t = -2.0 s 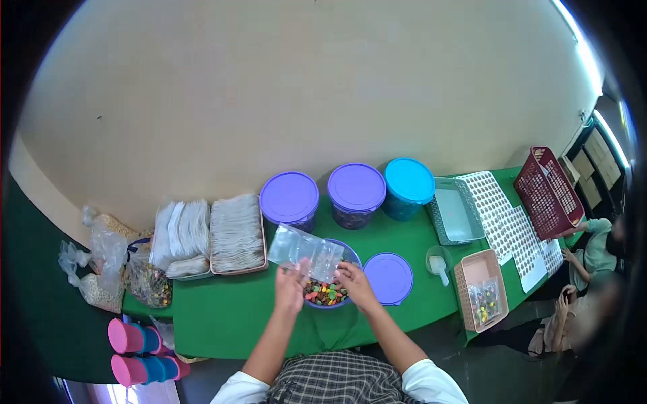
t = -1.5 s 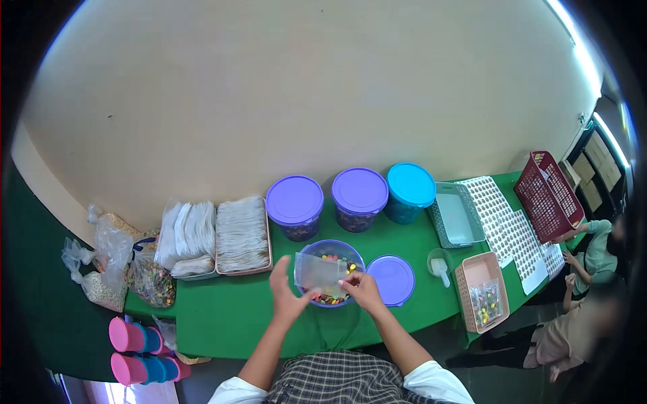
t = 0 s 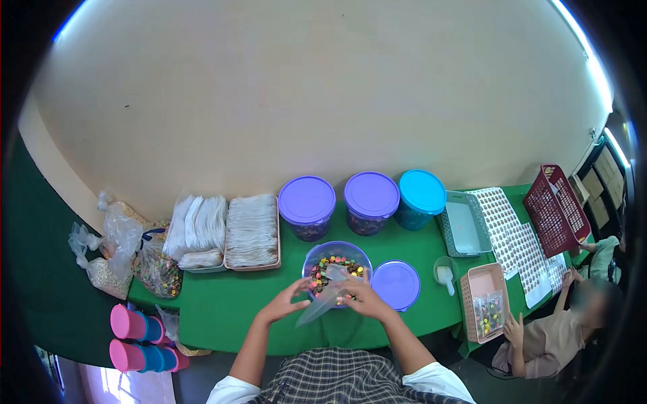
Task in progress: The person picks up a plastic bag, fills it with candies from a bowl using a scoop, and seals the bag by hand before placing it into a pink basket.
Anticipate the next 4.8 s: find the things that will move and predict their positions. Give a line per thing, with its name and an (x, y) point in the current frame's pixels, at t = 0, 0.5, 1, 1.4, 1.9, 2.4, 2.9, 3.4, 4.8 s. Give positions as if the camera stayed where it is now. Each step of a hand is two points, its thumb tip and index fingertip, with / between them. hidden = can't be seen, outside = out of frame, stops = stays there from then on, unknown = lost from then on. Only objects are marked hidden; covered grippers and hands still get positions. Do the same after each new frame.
clear plastic zip bag: (319, 305) (297, 306) (296, 310) (299, 307) (293, 294) (308, 275) (311, 274) (317, 273) (300, 299)
translucent plastic scoop: (339, 273) (338, 272) (341, 265) (332, 277) (339, 272) (344, 264) (344, 259) (345, 258) (342, 281)
left hand: (312, 305)/(309, 277) (308, 302)/(305, 285) (307, 304)/(296, 288) (305, 297)/(298, 283) (308, 292)/(292, 271) (328, 285)/(317, 259) (335, 283)/(322, 257) (338, 283)/(320, 256) (315, 300)/(294, 280)
right hand: (340, 301)/(339, 298) (346, 277)/(349, 269) (350, 268)/(348, 263) (337, 281)/(337, 275) (351, 275)/(353, 268) (361, 262)/(360, 257) (360, 255)/(359, 250) (357, 256)/(356, 250) (348, 284)/(349, 277)

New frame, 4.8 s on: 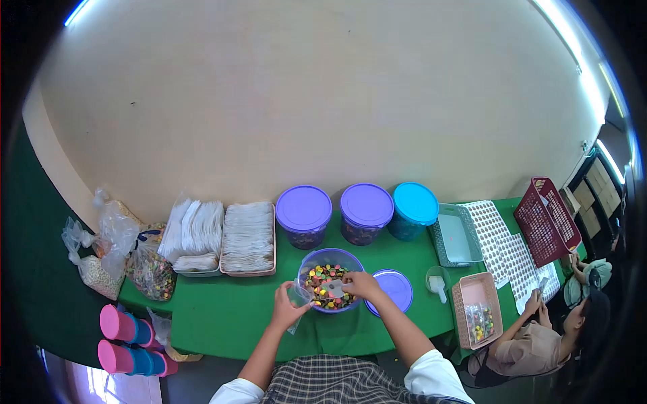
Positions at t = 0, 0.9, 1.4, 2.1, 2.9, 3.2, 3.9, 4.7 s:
clear plastic zip bag: (297, 303) (315, 284) (308, 283) (346, 284) (387, 280) (401, 279) (427, 282) (456, 289)
translucent plastic scoop: (337, 288) (338, 271) (338, 272) stops
left hand: (312, 305)/(291, 284) (330, 293)/(313, 269) (322, 291)/(295, 270) (343, 301)/(342, 292) (385, 297)/(381, 280) (399, 295)/(395, 276) (424, 293)/(419, 283) (457, 276)/(453, 275)
right hand: (344, 290)/(344, 283) (357, 273)/(356, 264) (341, 273)/(348, 262) (350, 297)/(351, 286) (390, 296)/(394, 284) (404, 296)/(405, 283) (429, 286)/(430, 277) (460, 276)/(458, 275)

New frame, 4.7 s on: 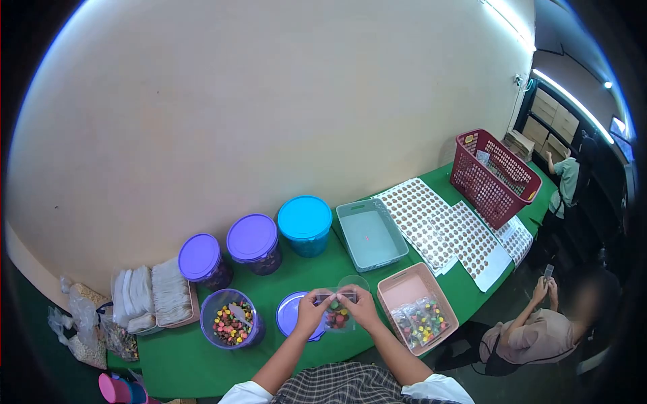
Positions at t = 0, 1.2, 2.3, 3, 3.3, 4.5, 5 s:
clear plastic zip bag: (338, 311) (357, 307) (361, 300) (368, 303) (391, 288) (416, 312) (418, 322)
left hand: (334, 298)/(332, 296) (355, 288)/(354, 289) (354, 281)/(355, 283) (364, 279)/(369, 283) (393, 288)/(392, 281) (389, 291)/(391, 294) (347, 298)/(351, 300)
right hand: (339, 296)/(339, 294) (364, 288)/(364, 288) (368, 281)/(369, 282) (387, 284)/(385, 286) (395, 288)/(401, 282) (428, 318)/(430, 312) (428, 328)/(433, 319)

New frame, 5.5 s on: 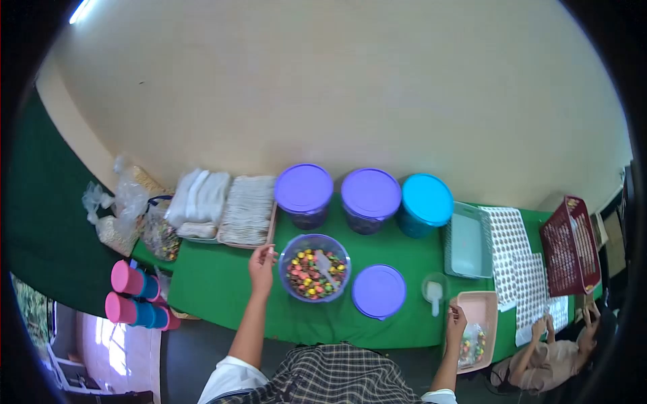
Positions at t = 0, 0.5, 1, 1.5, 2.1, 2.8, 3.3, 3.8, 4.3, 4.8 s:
clear plastic zip bag: hidden hidden (242, 221) (294, 269) (296, 285) (289, 292) (278, 298) (268, 303) (265, 292) (266, 293)
left hand: (274, 253)/(273, 246) (244, 243)/(245, 240) (236, 226)/(233, 220) (271, 271)/(273, 268) (285, 292)/(262, 256) (289, 309)/(293, 280) (280, 315)/(296, 291) (278, 302)/(288, 277) (277, 296)/(271, 271) (277, 294)/(273, 270)
right hand: (450, 312)/(450, 308) (398, 323)/(400, 319) (377, 305)/(378, 299) (321, 280)/(322, 280) (314, 296)/(317, 297) (301, 289)/(306, 294) (289, 299)/(293, 297) (281, 301)/(282, 291) (324, 272)/(328, 267) (326, 272)/(328, 267)

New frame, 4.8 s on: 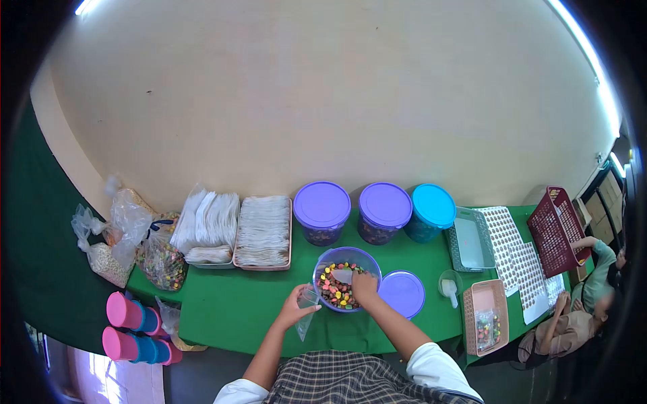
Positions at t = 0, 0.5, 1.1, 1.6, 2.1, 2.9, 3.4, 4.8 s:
clear plastic zip bag: (305, 310) (306, 308) (305, 302) (321, 281) (325, 284) (325, 281) (320, 280) (328, 283)
translucent plastic scoop: (344, 276) (340, 284) (346, 281) (359, 273) (358, 278) (360, 270) (356, 283) (358, 274)
left hand: (319, 309)/(308, 286) (318, 307)/(309, 286) (320, 306)/(308, 280) (337, 295)/(332, 267) (347, 296)/(342, 268) (349, 294)/(337, 263) (331, 288)/(311, 261) (344, 296)/(336, 265)
right hand: (356, 283)/(357, 277) (345, 287)/(346, 281) (357, 281)/(359, 278) (374, 272)/(373, 272) (372, 274)/(371, 271) (375, 270)/(371, 263) (369, 280)/(366, 276) (373, 276)/(372, 268)

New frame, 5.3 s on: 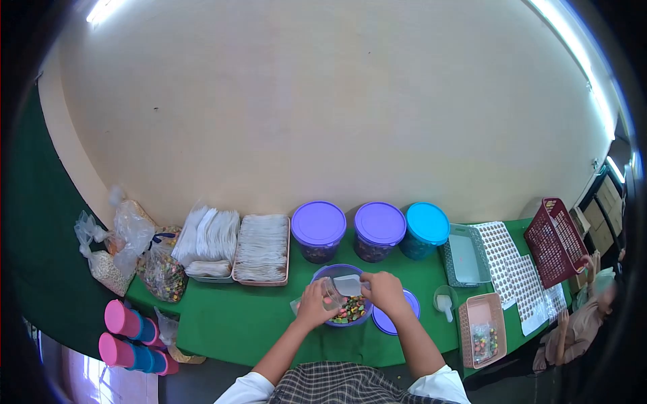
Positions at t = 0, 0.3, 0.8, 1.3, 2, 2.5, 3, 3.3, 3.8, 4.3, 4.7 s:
clear plastic zip bag: (322, 297) (320, 291) (337, 310) (339, 307) (357, 307) (368, 308) (373, 315) (372, 317) (382, 320) (405, 320) (423, 316)
left hand: (339, 309)/(325, 279) (335, 301)/(310, 277) (339, 319)/(321, 289) (343, 326)/(336, 320) (358, 324)/(357, 314) (370, 326)/(369, 315) (367, 330)/(365, 322) (366, 326)/(363, 321) (381, 307)/(381, 302) (408, 307)/(406, 305) (428, 306)/(425, 306)
right hand: (364, 288)/(364, 281) (351, 292)/(357, 278) (351, 295)/(349, 285) (345, 322)/(345, 308) (362, 330)/(364, 316) (371, 332)/(376, 316) (372, 326)/(376, 315) (373, 323)/(376, 313) (390, 314)/(390, 310) (416, 309)/(414, 308) (434, 307)/(432, 307)

